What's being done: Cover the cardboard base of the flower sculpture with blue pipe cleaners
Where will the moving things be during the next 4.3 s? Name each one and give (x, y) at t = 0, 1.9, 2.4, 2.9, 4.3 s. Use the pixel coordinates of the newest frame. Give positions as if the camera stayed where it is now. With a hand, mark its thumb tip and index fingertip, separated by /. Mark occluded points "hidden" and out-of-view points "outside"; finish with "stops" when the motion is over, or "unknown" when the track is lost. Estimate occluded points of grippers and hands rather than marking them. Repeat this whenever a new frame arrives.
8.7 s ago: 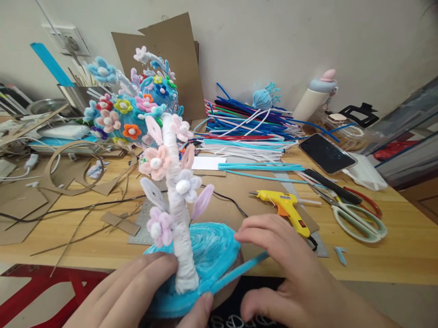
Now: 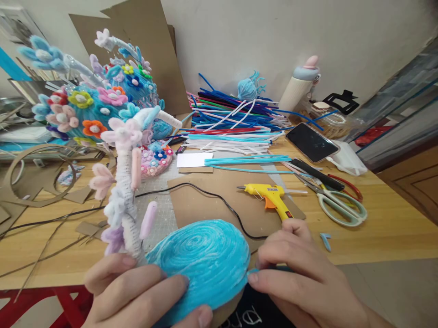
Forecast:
flower sculpture with blue oval base: (192, 260) (182, 260) (181, 244) (165, 239) (206, 251)
blue pipe cleaner: (252, 272) (246, 258) hidden hidden (255, 291)
right hand: (271, 267)/(250, 283) (239, 265)/(226, 255) (223, 247)/(211, 234) (215, 237)/(206, 229) (251, 290)/(243, 269)

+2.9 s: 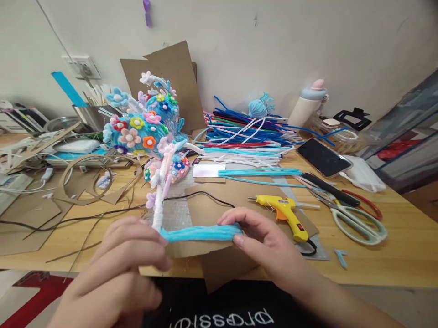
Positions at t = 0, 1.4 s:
flower sculpture with blue oval base: (192, 234) (227, 244)
right hand: (232, 236)/(224, 229) (264, 279)/(258, 255)

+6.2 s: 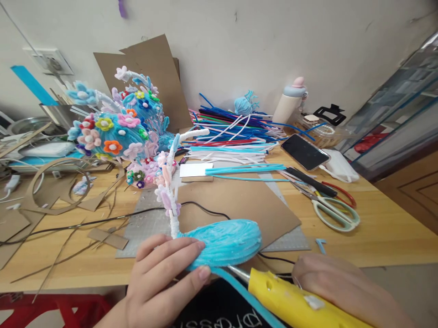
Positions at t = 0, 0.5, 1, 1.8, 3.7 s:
blue pipe cleaner: (243, 292) (238, 286) (231, 283) (222, 276) (226, 259)
yellow hot glue gun: hidden hidden (325, 302) (337, 292) (271, 201)
left hand: (198, 268)/(203, 271) (191, 263)/(195, 266) (185, 259)/(191, 263) (181, 253)/(185, 259) (181, 259)/(189, 267)

